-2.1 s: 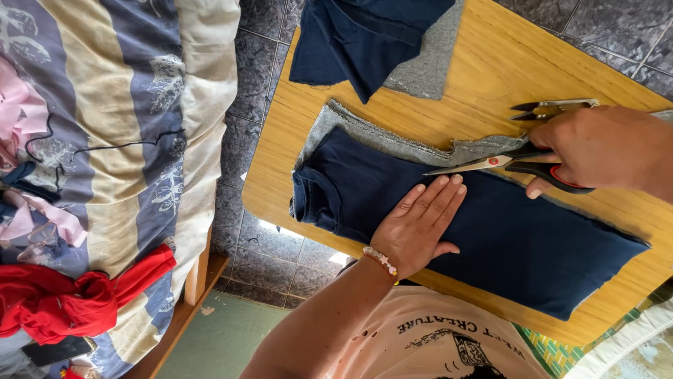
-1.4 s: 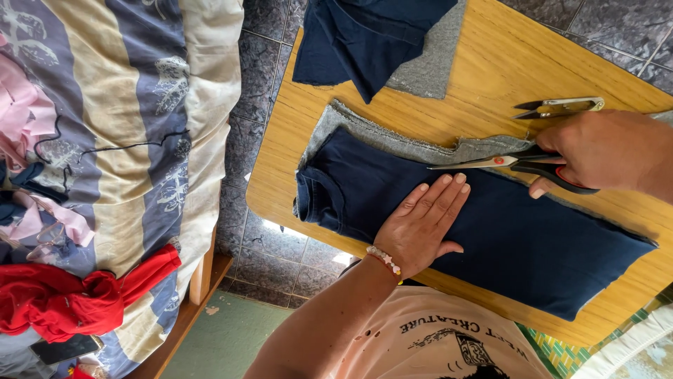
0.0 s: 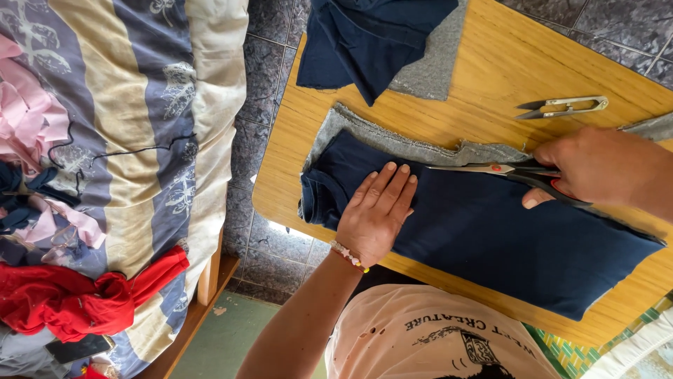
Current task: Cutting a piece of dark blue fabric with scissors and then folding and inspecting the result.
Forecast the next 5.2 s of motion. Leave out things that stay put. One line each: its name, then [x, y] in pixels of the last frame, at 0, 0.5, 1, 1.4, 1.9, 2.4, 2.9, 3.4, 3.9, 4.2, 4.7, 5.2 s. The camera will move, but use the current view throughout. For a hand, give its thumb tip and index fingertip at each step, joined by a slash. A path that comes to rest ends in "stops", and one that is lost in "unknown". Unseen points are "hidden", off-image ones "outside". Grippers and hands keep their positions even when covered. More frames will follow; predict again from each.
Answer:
scissors with black and red handles: [498, 168] [500, 173] [512, 172] [498, 173] [491, 174] [494, 174] [495, 174] [495, 174] [494, 174] [496, 172] [496, 168] [490, 167]
left hand: [412, 202]/[416, 180] [399, 178]/[412, 158] [403, 173]/[413, 167] [404, 173]/[414, 170] [384, 173]/[392, 155] [364, 165]/[374, 146] [345, 167]/[352, 162] [343, 183]/[348, 179] [334, 197]/[347, 196] [359, 197]/[362, 183] [386, 187]/[392, 185] [391, 193]/[395, 191]
right hand: [524, 206]/[559, 183] [527, 214]/[564, 189] [543, 210]/[572, 188] [527, 212]/[563, 189] [514, 214]/[548, 190] [519, 211]/[549, 190] [521, 208]/[554, 188] [520, 210]/[552, 190] [522, 212]/[554, 186] [524, 211]/[554, 173] [527, 198]/[563, 164] [519, 198]/[552, 162]

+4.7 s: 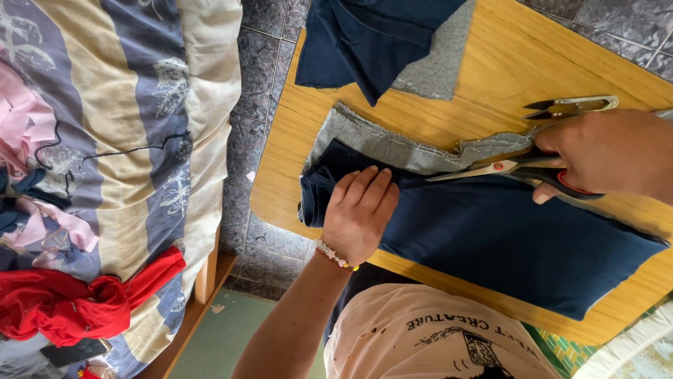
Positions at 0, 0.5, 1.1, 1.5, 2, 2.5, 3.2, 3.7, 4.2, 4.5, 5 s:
scissors with black and red handles: [502, 166] [496, 166] [502, 163] [507, 163] [498, 164] [499, 167] [491, 177] [480, 184] [471, 191] [469, 193] [457, 195]
long gray fabric strip: [492, 145] [492, 145] [492, 145] [496, 137] [496, 139] [496, 140] [500, 140] [502, 139] [506, 138] stops
left hand: [390, 189]/[397, 187] [396, 195]/[400, 193] [397, 199]/[403, 193] [452, 167]/[453, 145] [460, 158]/[455, 157] [459, 156]/[455, 159] [460, 155]/[454, 157] [460, 154]/[454, 159] [462, 155]/[456, 155] stops
right hand: [534, 198]/[572, 163] [526, 199]/[560, 161] [536, 189]/[562, 156] [542, 188]/[569, 156] [538, 184]/[562, 153] [550, 180]/[566, 157] [519, 212]/[548, 180] [517, 209]/[545, 194] [486, 228]/[528, 209] [490, 227]/[525, 211] [471, 232]/[511, 214]

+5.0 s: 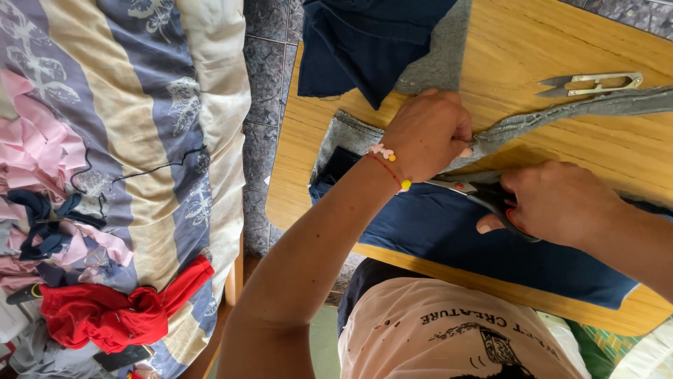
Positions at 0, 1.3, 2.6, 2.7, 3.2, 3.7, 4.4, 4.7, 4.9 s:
scissors with black and red handles: [464, 188] [427, 187] [406, 180] [406, 180] [401, 178] [391, 178] [392, 178] [396, 179] [399, 183]
gray fabric piece with neckline: [330, 139] [330, 143] [329, 138] [527, 174] [326, 149] [326, 148] [323, 153] [320, 161] [322, 163]
left hand: [468, 148]/[461, 146] [465, 150]/[448, 150] [449, 137]/[459, 121] [423, 113]/[433, 89] [310, 163]/[314, 165] [310, 161]/[313, 165] [319, 167]/[311, 159] [333, 173]/[318, 145] [340, 171]/[297, 177]
right hand: [481, 226]/[522, 204] [434, 234]/[481, 214] [411, 225]/[457, 202] [411, 224]/[459, 204] [408, 223]/[455, 204] [396, 228]/[443, 209] [400, 223]/[446, 207] [404, 223]/[445, 206] [406, 225]/[444, 208]

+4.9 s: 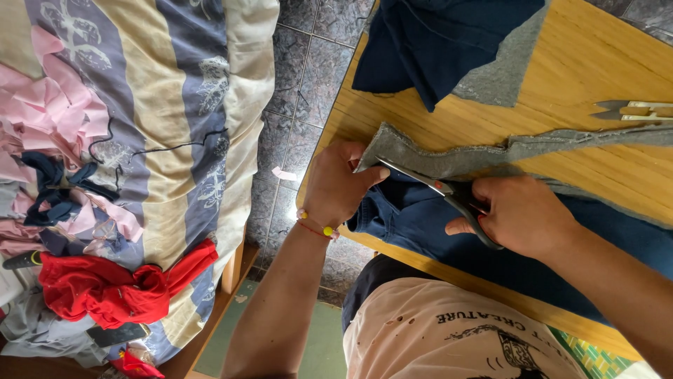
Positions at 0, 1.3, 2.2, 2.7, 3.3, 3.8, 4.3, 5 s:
scissors with black and red handles: [443, 188] [423, 186] [416, 177] [404, 172] [644, 148] outside outside outside
long dark blue fabric piece: [509, 265] [509, 265] [509, 265] [509, 265] [514, 240] [537, 245] [557, 257] [552, 249]
gray fabric piece with neckline: [367, 160] [364, 170] [366, 170] [368, 167] [509, 175] [515, 159] stops
left hand: [386, 170]/[346, 171] [386, 176]/[360, 177] [385, 171]/[358, 182] [388, 171]/[381, 166] [366, 165]/[355, 162] [392, 193]/[395, 164] [411, 186]/[417, 168] [484, 209]/[495, 182]
right hand: [447, 231]/[486, 218] [430, 240]/[469, 218] [423, 226]/[467, 209] [426, 203]/[442, 196] [599, 193]/[626, 200] outside outside outside

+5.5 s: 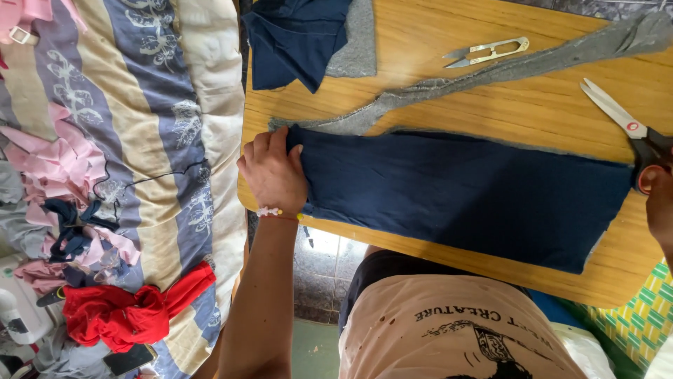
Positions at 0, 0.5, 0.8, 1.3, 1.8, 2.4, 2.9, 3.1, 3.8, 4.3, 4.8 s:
scissors with black and red handles: [635, 130] hidden hidden hidden hidden hidden hidden hidden hidden hidden [606, 120]
long dark blue fabric piece: [457, 195] [422, 198] [400, 229] [392, 197] [398, 193] [391, 190] [392, 188] [393, 188] [391, 184] [394, 183] [440, 185]
left hand: [298, 147]/[285, 128] [297, 155]/[291, 147] [284, 195]/[290, 189] [264, 202]/[267, 200] [281, 166]/[271, 164] [270, 177]/[262, 173] [275, 166]/[263, 167] [276, 165]/[262, 164] [269, 166]/[261, 166] [279, 142]/[268, 142] [288, 149]/[276, 142]

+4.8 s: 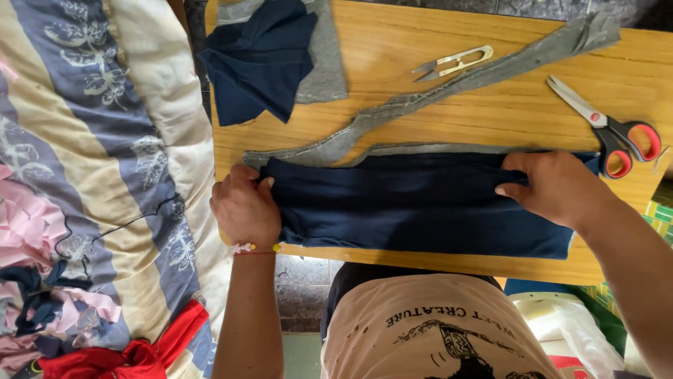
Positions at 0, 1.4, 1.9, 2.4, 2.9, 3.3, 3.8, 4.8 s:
long dark blue fabric piece: [431, 202] [444, 216] [405, 256] [419, 304] [407, 318] [329, 343] [277, 238] [332, 205]
gray fabric piece with neckline: [431, 148] [344, 182] [364, 185] [365, 194] [403, 233] [345, 220] [243, 93] [227, 119]
left hand: [268, 184]/[254, 180] [289, 268]/[306, 257] [328, 344]/[341, 332] [341, 359]/[355, 348] [341, 370]/[352, 362] outside [251, 356]/[261, 337] [417, 275]/[418, 263]
right hand: [500, 190]/[504, 169] [473, 153]/[462, 144] [427, 184]/[435, 146] [426, 216]/[442, 218] [459, 286]/[500, 278] [364, 275]/[337, 246] [272, 95]/[269, 73] [429, 281]/[429, 254]

